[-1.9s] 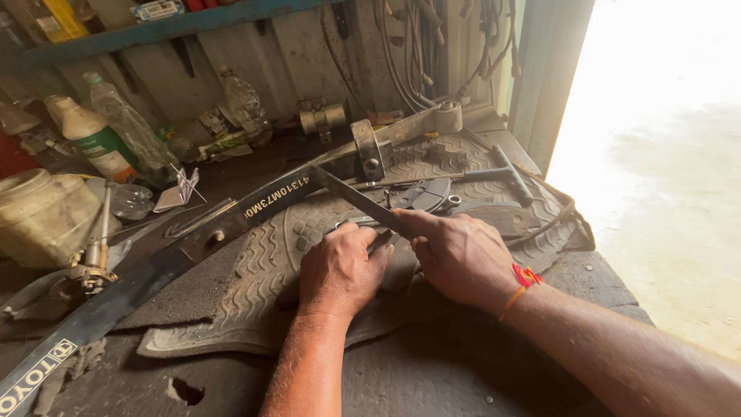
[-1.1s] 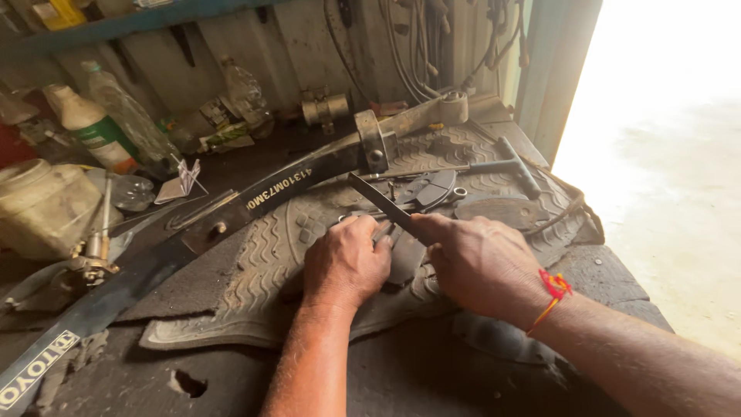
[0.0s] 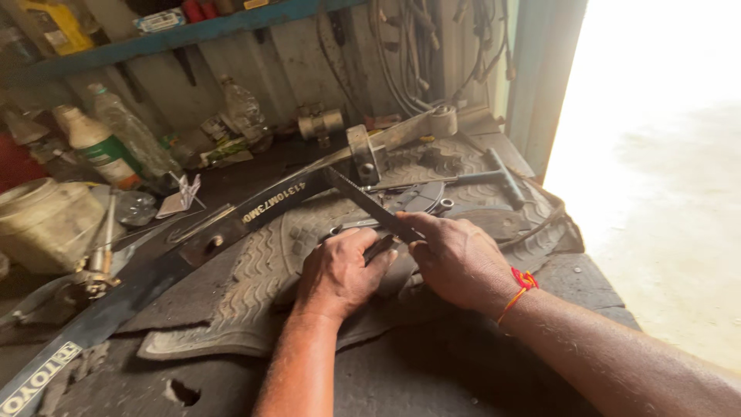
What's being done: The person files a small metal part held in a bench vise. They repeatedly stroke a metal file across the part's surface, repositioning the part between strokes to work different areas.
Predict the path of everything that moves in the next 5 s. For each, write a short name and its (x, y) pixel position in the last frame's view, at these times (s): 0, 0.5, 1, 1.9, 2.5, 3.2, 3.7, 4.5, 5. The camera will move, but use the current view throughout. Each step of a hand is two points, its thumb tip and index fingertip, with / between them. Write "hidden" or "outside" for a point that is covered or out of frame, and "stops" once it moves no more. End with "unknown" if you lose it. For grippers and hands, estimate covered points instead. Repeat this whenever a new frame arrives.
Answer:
right hand: (413, 244)/(398, 213) (424, 249)/(412, 218) (422, 248)/(410, 217) (423, 254)/(402, 222) (426, 245)/(409, 216) (423, 243)/(410, 216) (421, 250)/(401, 226) (417, 249)/(399, 221) (414, 253)/(395, 224)

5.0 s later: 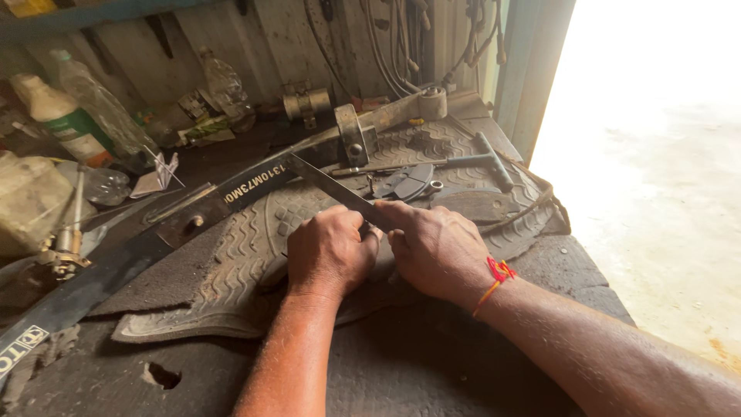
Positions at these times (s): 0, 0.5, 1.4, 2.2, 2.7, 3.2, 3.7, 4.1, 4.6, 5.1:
long flat hacksaw blade: (362, 207) (369, 203) (360, 205) (378, 183) (364, 204) (351, 201) (373, 167) (350, 199) (409, 106) (403, 96)
dark brake pad: (365, 229) (363, 229) (359, 227) (359, 224) (354, 227) (350, 227) (356, 220) (346, 219) (375, 223) (380, 231)
left hand: (376, 228)/(355, 238) (371, 241)/(350, 238) (374, 237)/(361, 227) (366, 234)/(356, 226) (365, 231)/(357, 217) (365, 231)/(354, 222) (361, 228)/(348, 217) (364, 219)/(347, 214) (379, 239)/(371, 224) (385, 247)/(375, 237)
right hand: (396, 235)/(377, 205) (402, 230)/(382, 203) (400, 234)/(382, 205) (408, 215)/(404, 177) (403, 232)/(383, 201) (395, 234)/(372, 203) (409, 212)/(396, 166) (407, 240)/(370, 194) (437, 175)/(433, 153) (420, 183)/(426, 171)

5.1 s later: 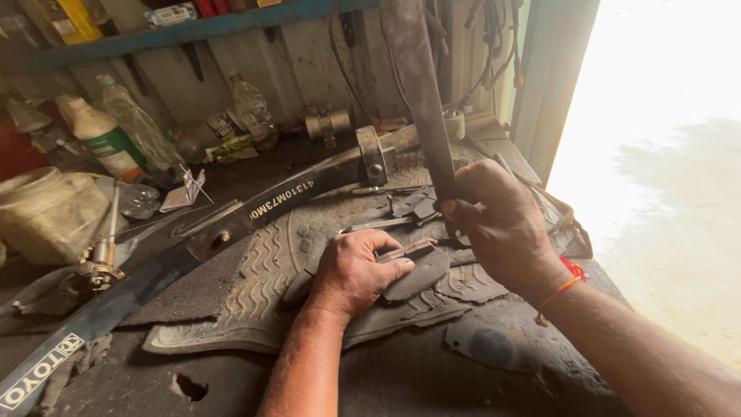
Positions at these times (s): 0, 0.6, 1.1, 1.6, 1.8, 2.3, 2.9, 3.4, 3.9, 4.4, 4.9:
long flat hacksaw blade: (430, 122) (506, 122) (525, 125) (539, 123) (492, 135) (543, 115) (518, 113) (493, 121) (502, 115) (474, 116) (431, 196)
dark brake pad: (403, 251) (402, 252) (399, 252) (398, 249) (398, 251) (357, 224) (291, 222) hidden hidden hidden hidden
dark brake pad: (300, 287) (300, 287) (300, 287) (300, 287) (300, 287) (300, 287) (300, 287) (300, 287) (392, 270) (399, 258) (394, 247)
left hand: (408, 267)/(398, 257) (410, 266)/(399, 252) (410, 266)/(399, 252) (408, 262)/(397, 249) (406, 263)/(395, 249) (373, 221)/(359, 220) (305, 228)/(298, 228) (339, 260)/(320, 249) (409, 271)/(390, 230) (401, 266)/(387, 252) (396, 264)/(381, 235)
right hand: (445, 205)/(451, 193) (448, 192)/(454, 188) (450, 194)/(456, 187) (455, 197)/(459, 187) (447, 201)/(454, 199) (467, 182)/(470, 184) (474, 180)/(477, 162) (462, 188)/(469, 179) (466, 185)/(474, 164) (459, 192)/(460, 173) (438, 232)/(450, 209)

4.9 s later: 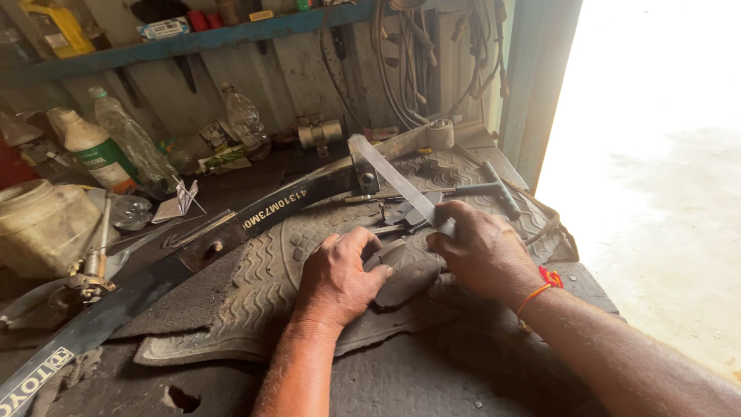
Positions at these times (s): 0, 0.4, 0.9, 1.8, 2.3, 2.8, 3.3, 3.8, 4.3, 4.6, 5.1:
long flat hacksaw blade: (421, 204) (412, 224) (387, 243) (405, 234) (407, 235) (400, 245) (402, 244) (398, 245) (402, 246) (408, 241) (399, 247)
left hand: (389, 271)/(373, 243) (392, 268)/(373, 259) (390, 262)/(373, 254) (393, 266)/(373, 262) (396, 265)/(375, 264) (398, 266)/(378, 262) (400, 267)/(379, 265) (400, 263)/(391, 250) (399, 265)/(380, 261) stops
right hand: (429, 239)/(441, 216) (430, 246)/(430, 218) (418, 267)/(389, 231) (414, 248)/(410, 223) (423, 253)/(407, 228) (416, 261)/(406, 240) (413, 257)/(402, 230) (408, 259)/(395, 233) (413, 258)/(397, 234) (420, 257)/(405, 231) (410, 261)/(400, 235)

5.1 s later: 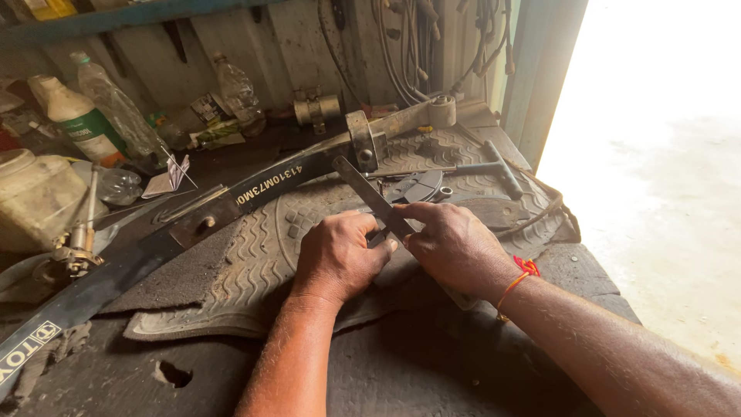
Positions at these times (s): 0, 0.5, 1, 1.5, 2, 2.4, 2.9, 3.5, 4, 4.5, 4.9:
long flat hacksaw blade: (398, 226) (399, 227) (409, 221) (399, 230) (414, 217) (416, 215) (395, 219) (394, 219) (393, 229) (420, 206) (408, 215)
dark brake pad: (377, 237) (378, 237) (383, 235) (379, 239) (379, 239) (383, 228) (375, 229) (373, 227) (373, 229) (376, 222) (379, 227)
left hand: (397, 242)/(382, 235) (398, 242)/(378, 238) (395, 246)/(374, 244) (397, 244)/(382, 237) (377, 256)/(373, 234) (387, 232)/(373, 223) (395, 232)/(380, 224) (388, 226)/(374, 225) (389, 229)/(377, 220) (395, 224)/(375, 219) (399, 228)/(377, 234)
right hand: (409, 240)/(400, 214) (411, 240)/(397, 212) (417, 232)/(407, 205) (409, 243)/(399, 215) (423, 231)/(414, 208) (422, 223)/(413, 201) (404, 231)/(392, 197) (405, 235)/(400, 205) (402, 242)/(394, 201) (421, 215)/(420, 178) (411, 225)/(407, 192)

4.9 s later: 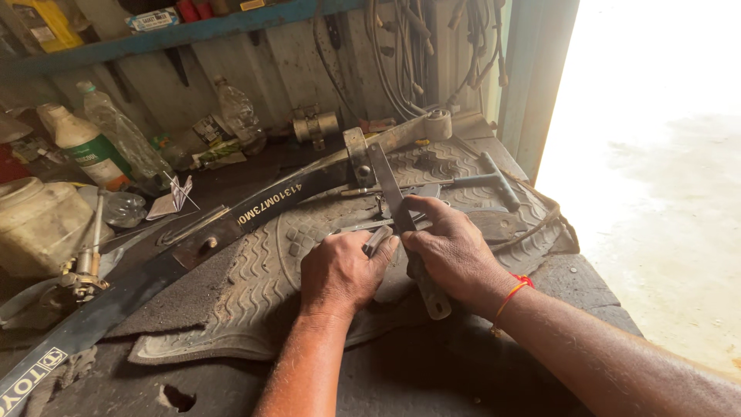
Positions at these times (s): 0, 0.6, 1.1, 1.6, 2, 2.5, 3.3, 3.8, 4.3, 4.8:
long flat hacksaw blade: (405, 228) (381, 231) (401, 150) (471, 148) (533, 146) (539, 150) (538, 133) (549, 148) (541, 133) (546, 123)
right hand: (409, 239)/(404, 205) (399, 256)/(391, 226) (413, 218)/(425, 193) (421, 210)/(433, 197) (423, 199)/(432, 203) (416, 205)/(426, 210) (413, 208)/(423, 215) (415, 195)/(425, 204) (392, 219)/(413, 231) (415, 197)/(415, 203)

